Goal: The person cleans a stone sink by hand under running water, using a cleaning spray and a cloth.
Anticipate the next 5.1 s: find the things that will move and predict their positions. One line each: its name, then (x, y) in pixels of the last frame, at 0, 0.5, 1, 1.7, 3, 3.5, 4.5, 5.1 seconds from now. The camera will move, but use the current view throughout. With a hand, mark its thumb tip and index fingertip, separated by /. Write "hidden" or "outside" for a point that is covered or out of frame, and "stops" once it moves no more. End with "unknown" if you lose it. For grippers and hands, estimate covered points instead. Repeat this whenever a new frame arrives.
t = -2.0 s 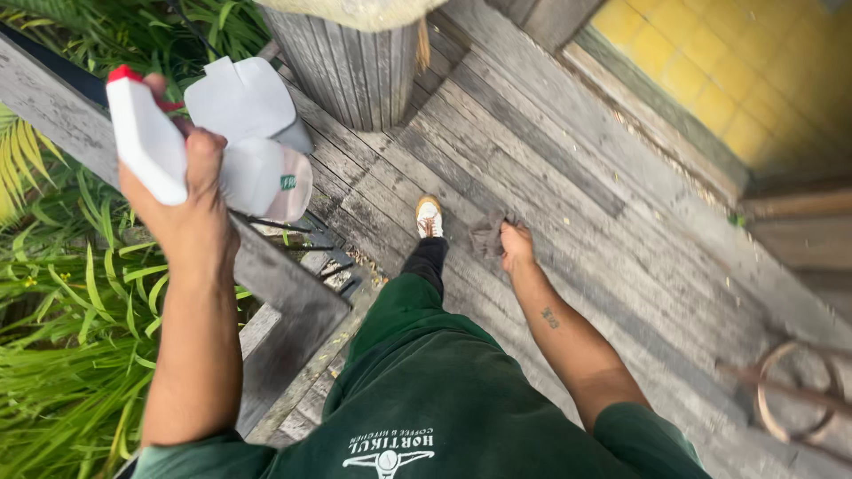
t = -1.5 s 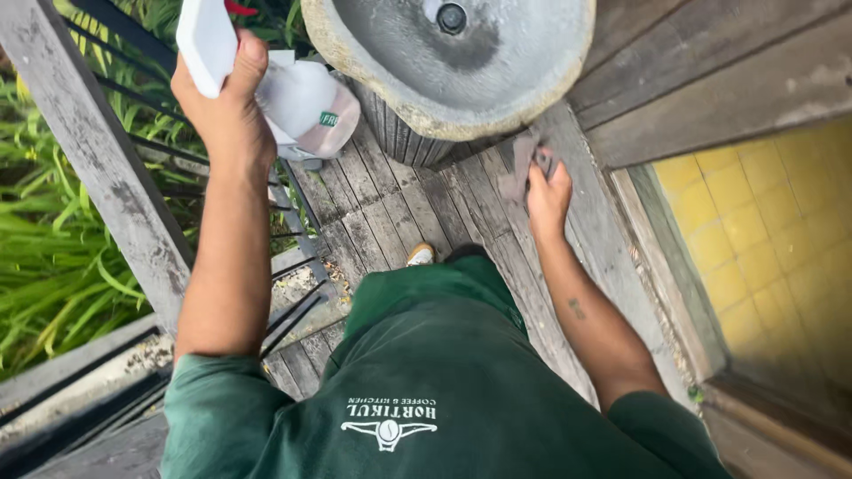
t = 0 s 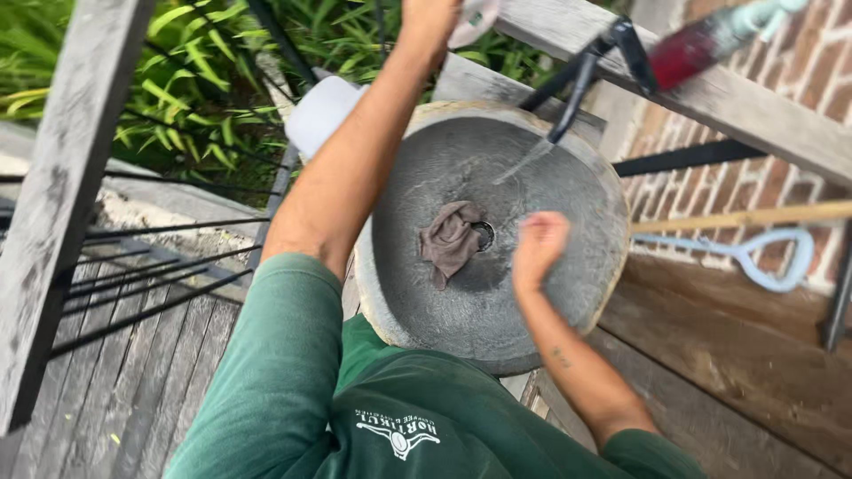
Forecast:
grey-brown cloth: (450, 239) (505, 170) (501, 167) (520, 173) (508, 163) (506, 187) (501, 153) (515, 170)
right hand: (527, 218)/(536, 207) (498, 181)/(518, 175) (500, 156)/(511, 147) (526, 161)/(517, 150) (534, 158)/(548, 142) (507, 185)/(520, 156) (526, 158)/(521, 143) (540, 163)/(518, 155)

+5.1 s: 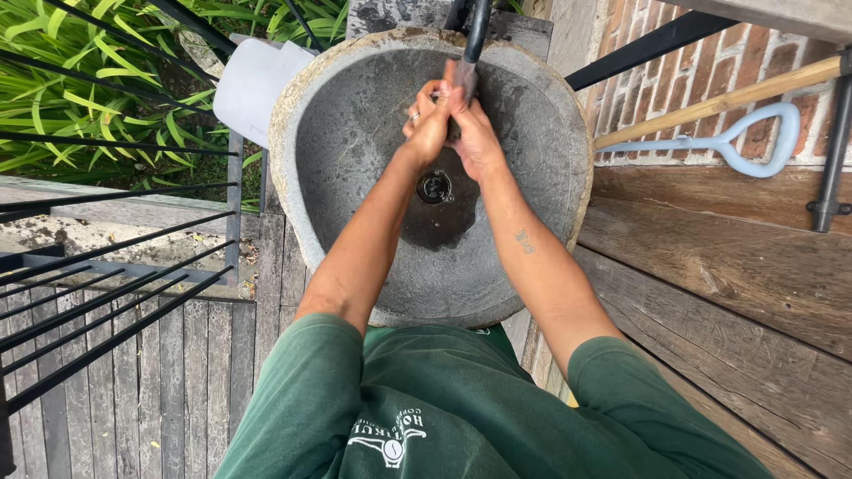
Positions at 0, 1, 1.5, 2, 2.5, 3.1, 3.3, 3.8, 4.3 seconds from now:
grey-brown cloth: (451, 104) (444, 108) (437, 111) (462, 97) (457, 98) (465, 91) (449, 97) (449, 111) (446, 112)
left hand: (447, 88)/(434, 76) (435, 128)/(426, 102) (427, 122)/(405, 125) (465, 96)/(460, 80) (441, 91)/(437, 67) (451, 79)/(454, 63) (447, 83)/(442, 59) (432, 88)/(442, 67) (442, 145)/(438, 125)
right hand: (472, 91)/(450, 86) (444, 131)/(454, 92) (474, 73)/(462, 73) (494, 74)/(478, 78) (498, 87)/(489, 89) (474, 106)/(485, 70) (437, 113)/(451, 82) (448, 126)/(452, 103) (438, 110)/(439, 95)

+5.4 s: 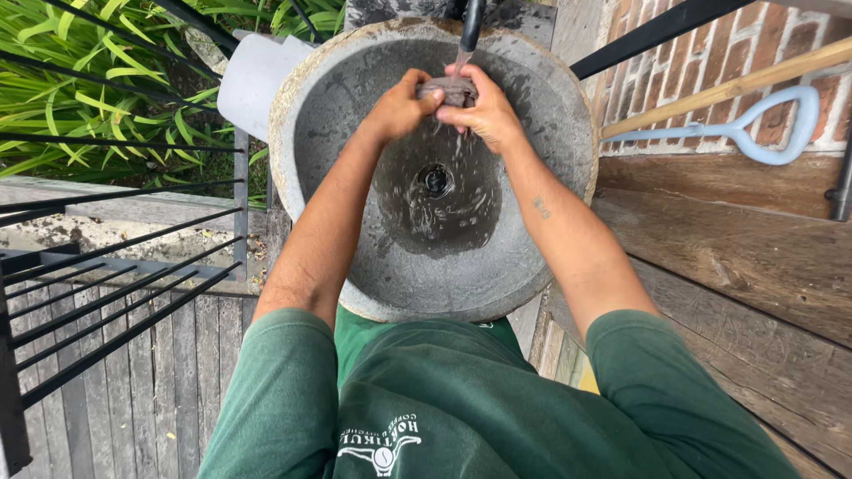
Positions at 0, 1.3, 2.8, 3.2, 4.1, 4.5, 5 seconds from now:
grey-brown cloth: (449, 92) (439, 93) (422, 108) (424, 107) (449, 101) stops
left hand: (440, 102)/(427, 91) (422, 74)/(421, 59) (432, 133)/(425, 129) (430, 140)/(421, 135) (444, 83)/(452, 79) (433, 122)/(433, 70) (427, 94)/(437, 90)
right hand: (444, 110)/(455, 72) (479, 113)/(466, 95) (426, 127)/(430, 110) (434, 119)/(440, 111) (464, 86)/(457, 69) (444, 118)/(444, 103) (433, 141)/(454, 77)

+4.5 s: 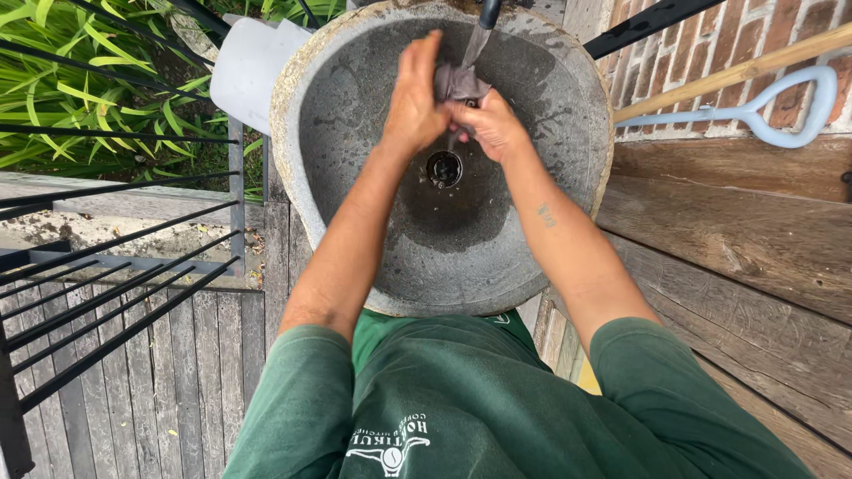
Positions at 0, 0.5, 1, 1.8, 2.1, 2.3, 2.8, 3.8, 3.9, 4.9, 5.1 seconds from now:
grey-brown cloth: (459, 88) (455, 84) (457, 92) (447, 79) (454, 78) (448, 80) (452, 54) (439, 90) (441, 101) (432, 111) (441, 108)
left hand: (444, 104)/(443, 46) (436, 74)/(445, 69) (445, 102)/(472, 60) (442, 91)/(436, 64) (428, 84)/(430, 84) (414, 95)/(429, 100) (445, 78)/(436, 37) (435, 133)/(420, 109) (435, 145)/(423, 132) (432, 137)/(427, 106) (443, 141)/(421, 99)
right hand: (454, 99)/(453, 83) (444, 123)/(464, 55) (452, 119)/(444, 99) (454, 103)/(464, 78) (493, 49)/(478, 62) (486, 59)/(470, 55) (455, 62)/(456, 49) (466, 88)/(485, 59) (465, 92)/(485, 66) (437, 76)/(452, 84) (457, 67)/(472, 69)

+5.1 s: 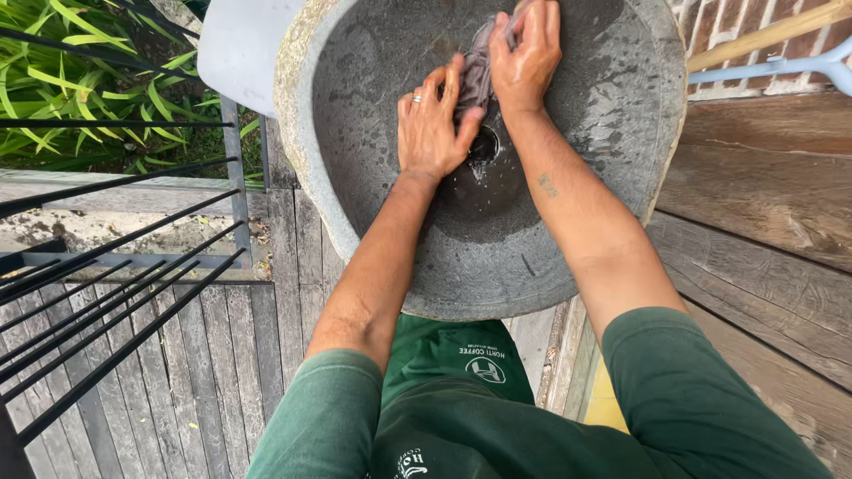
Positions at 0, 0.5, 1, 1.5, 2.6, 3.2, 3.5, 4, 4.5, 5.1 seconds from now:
grey-brown cloth: (479, 69) (459, 76) (469, 57) (463, 63) (469, 60) (438, 69) (443, 67) (462, 57) (439, 73) (457, 77)
left hand: (479, 111)/(453, 60) (455, 98)/(451, 56) (461, 103)/(451, 70) (459, 97)/(453, 65) (455, 102)/(455, 80) (459, 96)/(458, 92) (463, 102)/(461, 99) (467, 108)/(470, 86) (457, 100)/(458, 100) (466, 118)/(464, 98)
right hand: (502, 15)/(519, 17) (473, 10)/(480, 38) (478, 8)/(491, 33) (465, 17)/(483, 37) (489, 35)/(503, 35) (452, 37)/(463, 71) (460, 36)/(470, 59) (471, 20)/(488, 15) (441, 25)/(464, 44) (455, 58)/(476, 70)

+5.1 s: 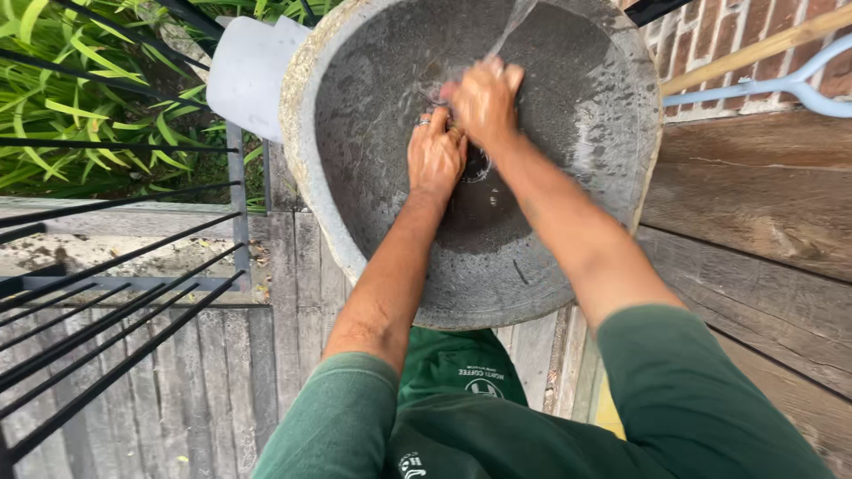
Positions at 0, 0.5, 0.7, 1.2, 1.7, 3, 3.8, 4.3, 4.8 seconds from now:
grey-brown cloth: (450, 97) (457, 88) (446, 89) (453, 101) (453, 103) (460, 75) (484, 69) (463, 95) (477, 76)
left hand: (459, 135)/(456, 117) (466, 131)/(463, 106) (458, 133)/(456, 116) (462, 133)/(459, 110) (462, 135)/(457, 128) (468, 140)/(469, 120) (463, 130)/(450, 88) (455, 115)/(458, 113) (447, 65)/(442, 30)
right hand: (448, 80)/(467, 90) (473, 59)/(490, 54) (448, 82)/(468, 91) (458, 79)/(468, 82) (461, 122)/(455, 96) (469, 80)/(487, 58) (497, 40)/(514, 11) (458, 73)/(466, 70) (491, 92)/(491, 91)

